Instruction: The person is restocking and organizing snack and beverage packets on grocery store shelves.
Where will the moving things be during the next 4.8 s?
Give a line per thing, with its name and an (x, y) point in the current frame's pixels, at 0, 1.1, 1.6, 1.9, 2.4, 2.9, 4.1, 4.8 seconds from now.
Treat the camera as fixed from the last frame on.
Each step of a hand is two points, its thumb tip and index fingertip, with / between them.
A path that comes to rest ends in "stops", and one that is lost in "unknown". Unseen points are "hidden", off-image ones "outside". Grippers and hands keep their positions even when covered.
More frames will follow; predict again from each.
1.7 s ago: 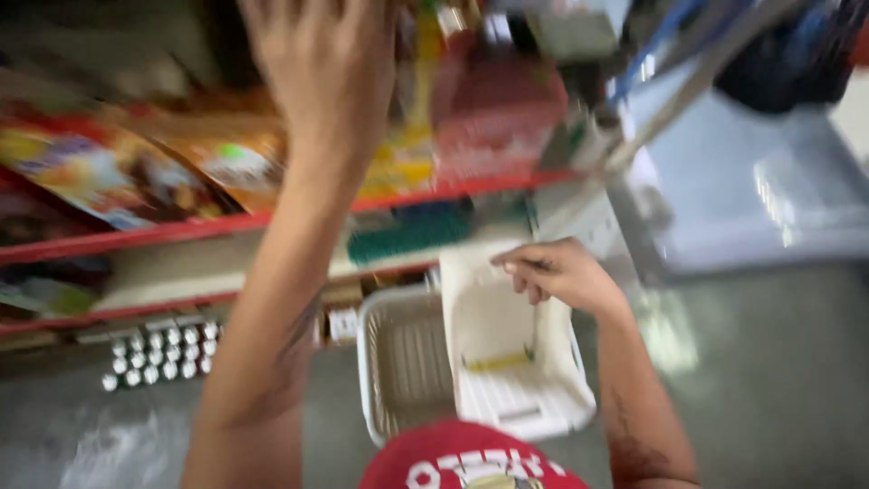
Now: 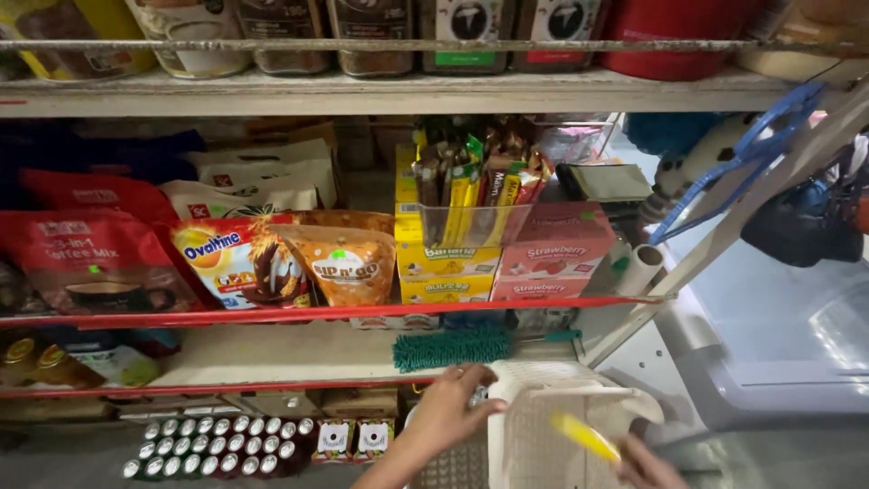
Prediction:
yellow coffee stick packet with green tip: hidden (478, 303) (556, 283) (575, 184) (565, 149) (498, 124) (478, 146) (475, 162)
left hand: (502, 405)/(491, 387) (451, 285)/(461, 277) (498, 298)/(493, 288) (491, 178)/(474, 154) (456, 177)/(464, 169) (453, 208)/(462, 190) (487, 138)/(468, 125) (485, 145)/(466, 125)

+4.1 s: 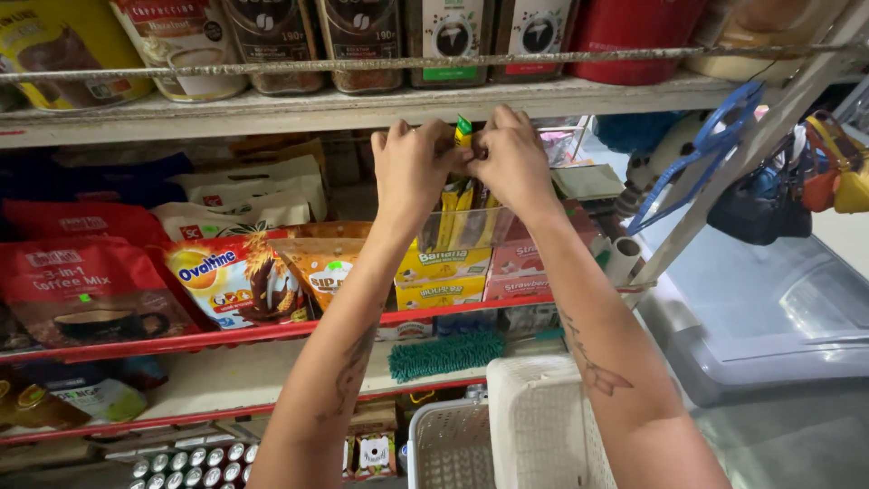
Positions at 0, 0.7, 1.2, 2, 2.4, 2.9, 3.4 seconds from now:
left hand: (469, 150)/(450, 138) (467, 156)/(447, 139) (452, 160)/(442, 143) (435, 160)/(441, 145) (454, 163)/(447, 147) (439, 159)/(443, 149) (472, 161)/(458, 147)

